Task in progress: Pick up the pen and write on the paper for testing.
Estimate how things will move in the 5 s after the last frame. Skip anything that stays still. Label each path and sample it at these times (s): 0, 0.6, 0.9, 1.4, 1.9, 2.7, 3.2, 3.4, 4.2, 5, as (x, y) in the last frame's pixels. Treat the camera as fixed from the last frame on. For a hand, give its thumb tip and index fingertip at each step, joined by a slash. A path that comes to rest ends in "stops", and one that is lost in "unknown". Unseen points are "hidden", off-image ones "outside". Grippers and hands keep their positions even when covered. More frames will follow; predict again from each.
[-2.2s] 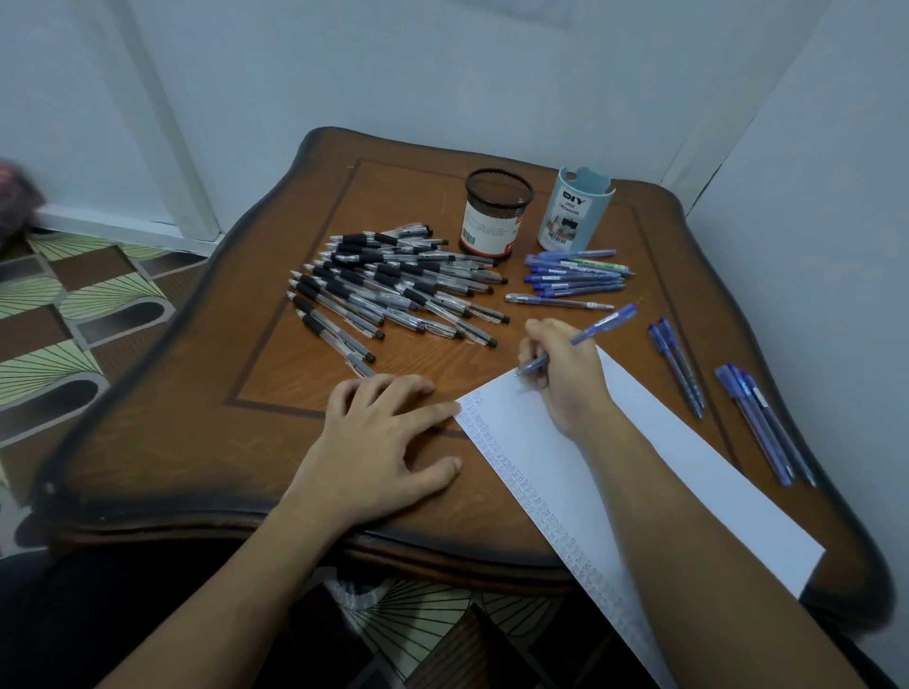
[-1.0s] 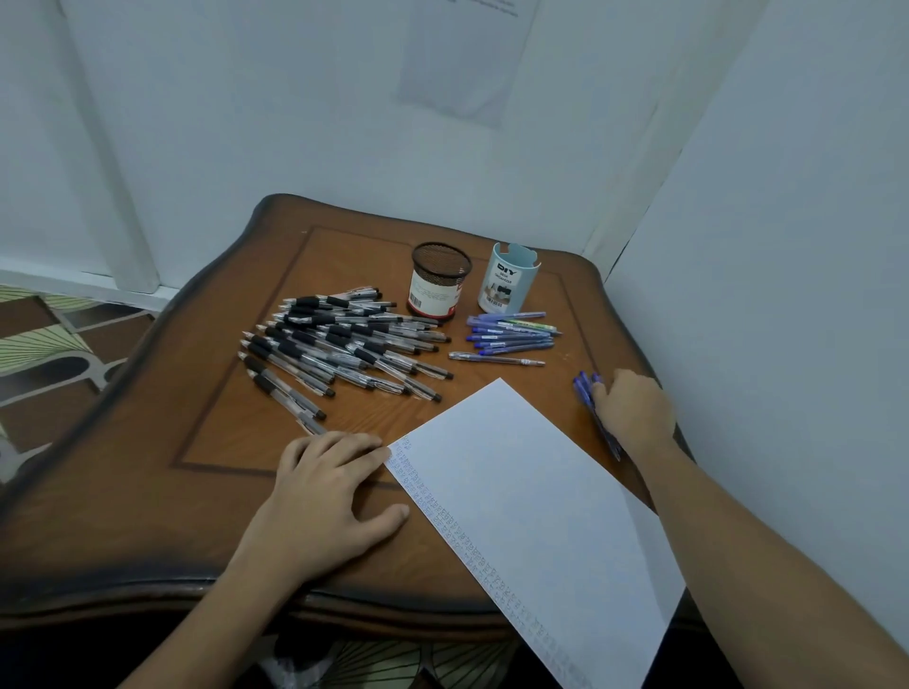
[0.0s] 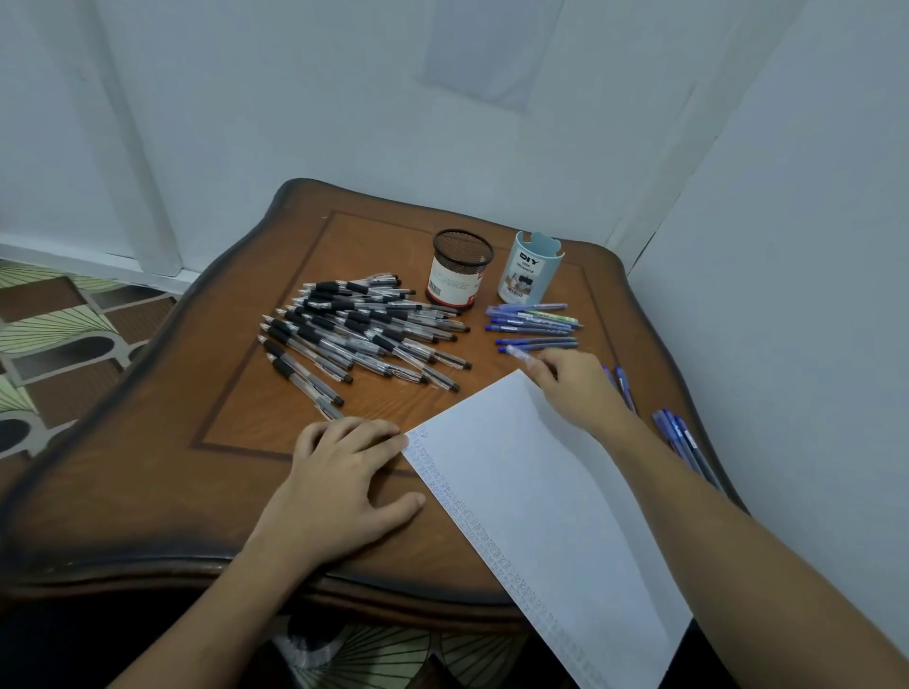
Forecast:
clear-barrel pen: (531, 361) (575, 392) (536, 381) (478, 392) (479, 400) (482, 398) (486, 398) (482, 398) (524, 386) (494, 462)
clear pen cap: (516, 352) (521, 400) (521, 400) (521, 400) (521, 400) (521, 400) (521, 400) (521, 400) hidden (434, 438)
left hand: (425, 491)/(410, 443) (426, 491)/(411, 440) (426, 491)/(412, 438) (424, 489)/(412, 435) (426, 488)/(413, 438) (426, 490)/(411, 438) (428, 490)/(413, 438) (426, 490)/(412, 439) (427, 488)/(415, 430) (425, 438)/(432, 402)
right hand: (531, 356)/(535, 373) (573, 380)/(552, 367) (485, 366)/(475, 381) (437, 406)/(449, 415) (439, 415)/(461, 425) (441, 412)/(463, 423) (446, 411)/(468, 423) (442, 409)/(466, 422) (516, 343)/(497, 348) (453, 445)/(478, 439)

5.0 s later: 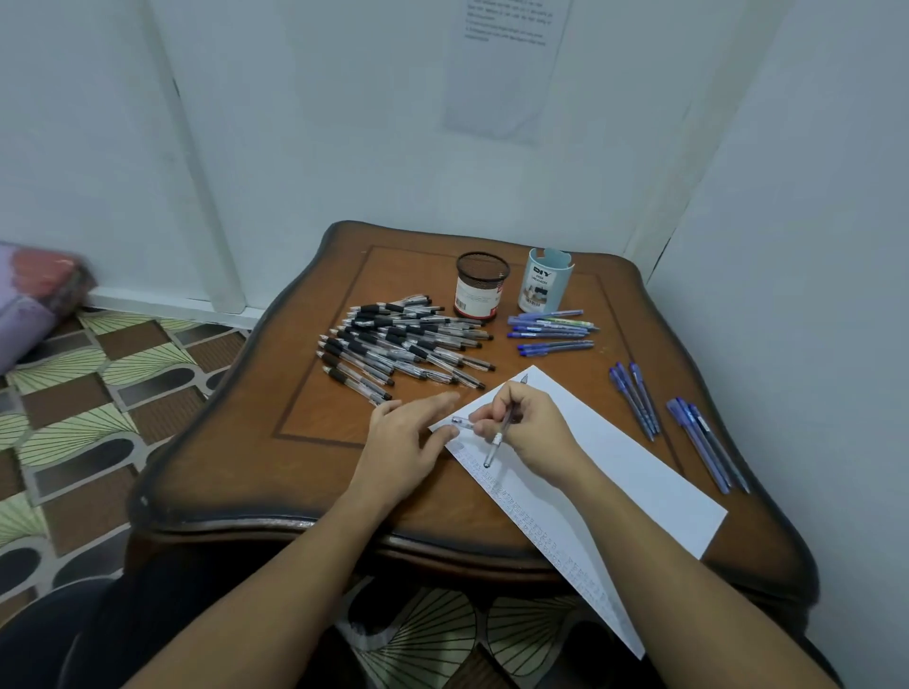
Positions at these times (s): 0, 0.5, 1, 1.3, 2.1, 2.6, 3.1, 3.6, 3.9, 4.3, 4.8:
clear-barrel pen: (503, 425) (530, 410) (541, 417) (516, 422) (588, 364) (621, 389) stops
clear pen cap: (462, 422) (463, 423) (461, 415) (465, 421) (571, 337) (620, 369) stops
blue ballpoint pen: (557, 351) (557, 351) (557, 351) (557, 351) (557, 351) (557, 351) (545, 351) (534, 307) (533, 336) (503, 365) (507, 380)
left hand: (454, 422)/(459, 394) (451, 419)/(457, 413) (446, 415)/(452, 412) (451, 416)/(460, 415) (450, 425)/(461, 416) (485, 455)/(462, 406) (483, 449)/(461, 401) (475, 439)/(454, 398) (472, 440)/(447, 400) stops
right hand: (479, 428)/(497, 420) (498, 396)/(493, 402) (510, 407)/(512, 417) (522, 405)/(482, 415) (597, 393)/(596, 382) (653, 389)/(671, 393) (541, 354)/(535, 348) (520, 298)/(523, 338) (508, 293)/(512, 335) (500, 338)/(472, 361) (458, 388)/(479, 397)

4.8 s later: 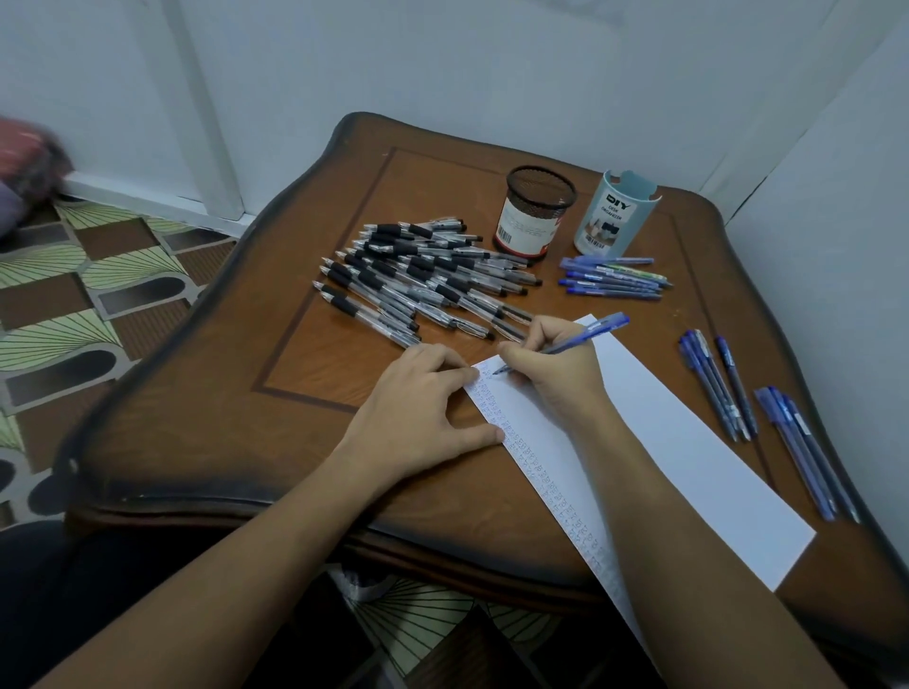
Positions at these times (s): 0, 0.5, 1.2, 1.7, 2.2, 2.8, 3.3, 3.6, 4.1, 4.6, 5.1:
blue ballpoint pen: (562, 344) (555, 343) (556, 341) (558, 340) (558, 342) (586, 324) (691, 348) (739, 378) (736, 380) stops
blue ballpoint pen: (614, 294) (614, 294) (614, 294) (614, 294) (614, 294) (614, 294) (614, 294) (614, 294) (606, 294) (625, 263) (608, 315)
right hand: (498, 348)/(526, 364) (499, 353)/(524, 369) (501, 353)/(526, 368) (504, 351)/(530, 367) (505, 352)/(533, 367) (600, 284)/(558, 302) (660, 305)/(655, 322) (718, 343)/(730, 361) (604, 298)/(593, 283) (601, 249)/(604, 283) (599, 255)/(563, 292)

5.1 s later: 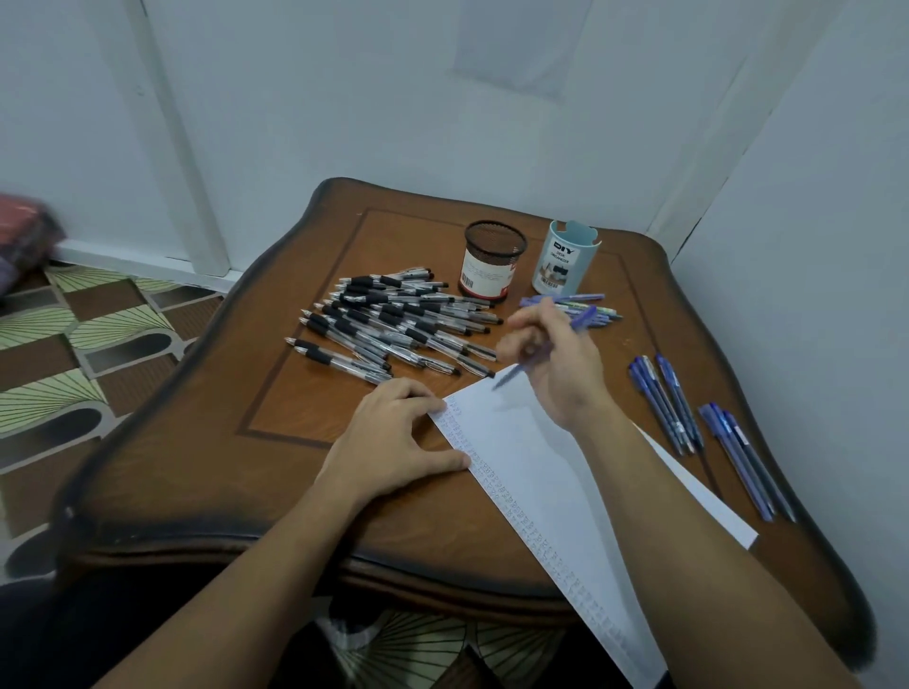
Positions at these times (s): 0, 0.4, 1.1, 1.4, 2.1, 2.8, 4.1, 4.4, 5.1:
blue ballpoint pen: (545, 348) (534, 370) (511, 380) (508, 380) (512, 378) (511, 379) (669, 379) (671, 384) (675, 396)
blue ballpoint pen: (557, 320) (557, 320) (557, 320) (557, 320) (557, 320) (557, 320) (557, 320) (557, 320) (555, 280)
right hand: (538, 297)/(509, 330) (469, 365)/(489, 377) (465, 392)/(492, 402) (463, 393)/(491, 403) (469, 393)/(495, 403) (469, 392)/(491, 401) (655, 363)/(657, 379) (642, 343)/(648, 341) (552, 269)/(549, 289)

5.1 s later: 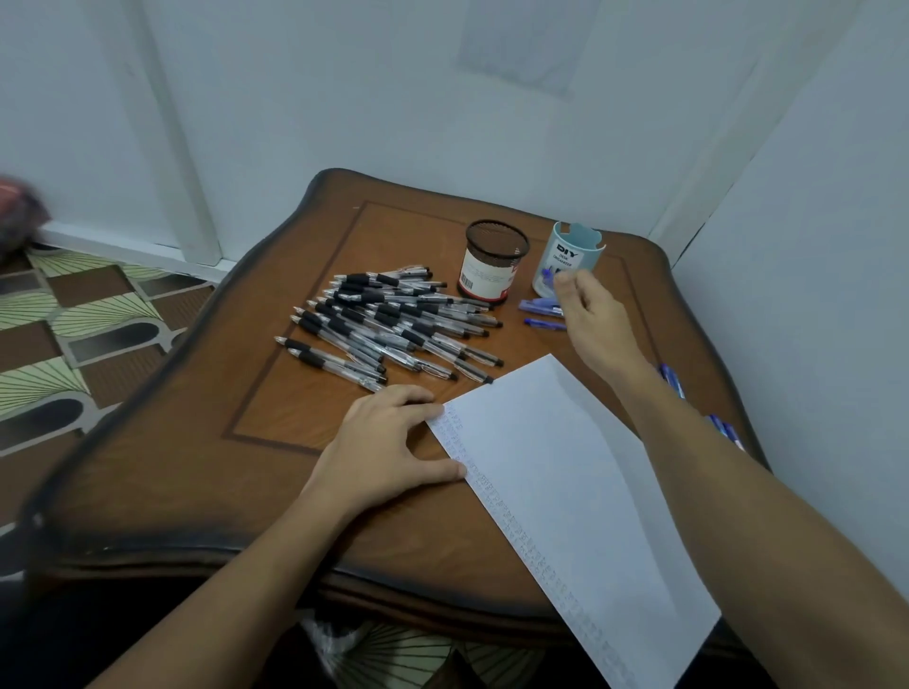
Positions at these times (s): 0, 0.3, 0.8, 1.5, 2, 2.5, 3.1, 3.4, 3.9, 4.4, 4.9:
blue ballpoint pen: (560, 286) (583, 329) (517, 383) (516, 397) (519, 398) (518, 398) (525, 396) (559, 386) (574, 391) (703, 396) (690, 415)
right hand: (557, 274)/(552, 294) (583, 269)/(561, 306) (503, 351)/(473, 375) (469, 407)/(486, 418) (471, 405)/(488, 417) (473, 404)/(493, 417) (478, 404)/(499, 416) (510, 364)/(520, 387) (561, 352)/(531, 368) (670, 367)/(677, 384) (565, 331)/(562, 318)

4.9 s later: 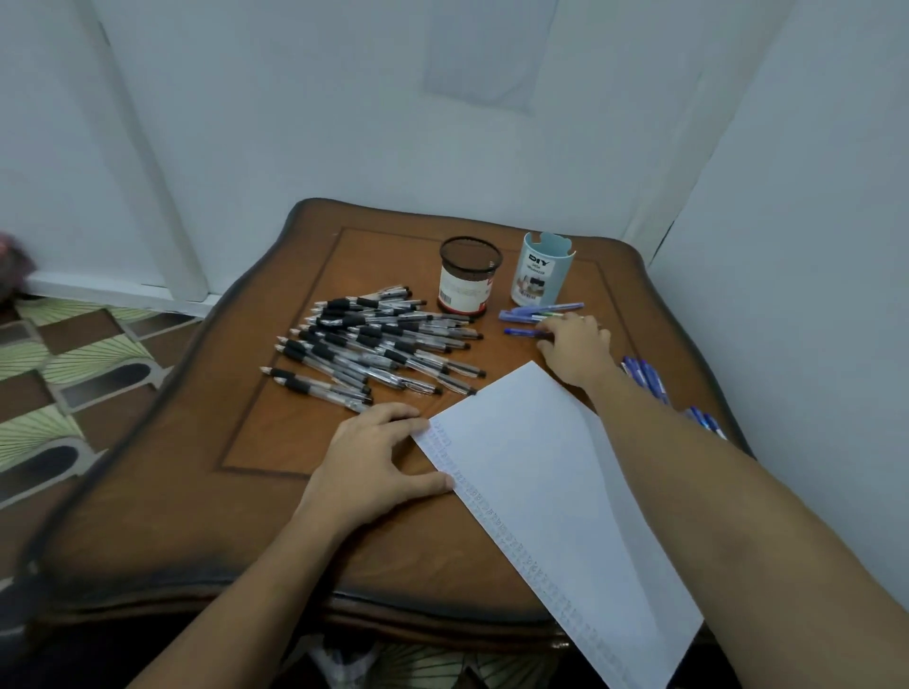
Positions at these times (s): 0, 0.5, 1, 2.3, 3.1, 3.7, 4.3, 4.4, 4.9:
blue ballpoint pen: (540, 334) (511, 324) (513, 384) (500, 410) (504, 409) (504, 410) (511, 386) (520, 389) (659, 390)
right hand: (543, 337)/(540, 324) (489, 304)/(522, 347) (522, 345)/(471, 377) (450, 427)/(472, 435) (457, 427)/(483, 434) (459, 423)/(482, 432) (508, 352)/(479, 369) (516, 358)/(494, 378) (649, 368)/(663, 390)

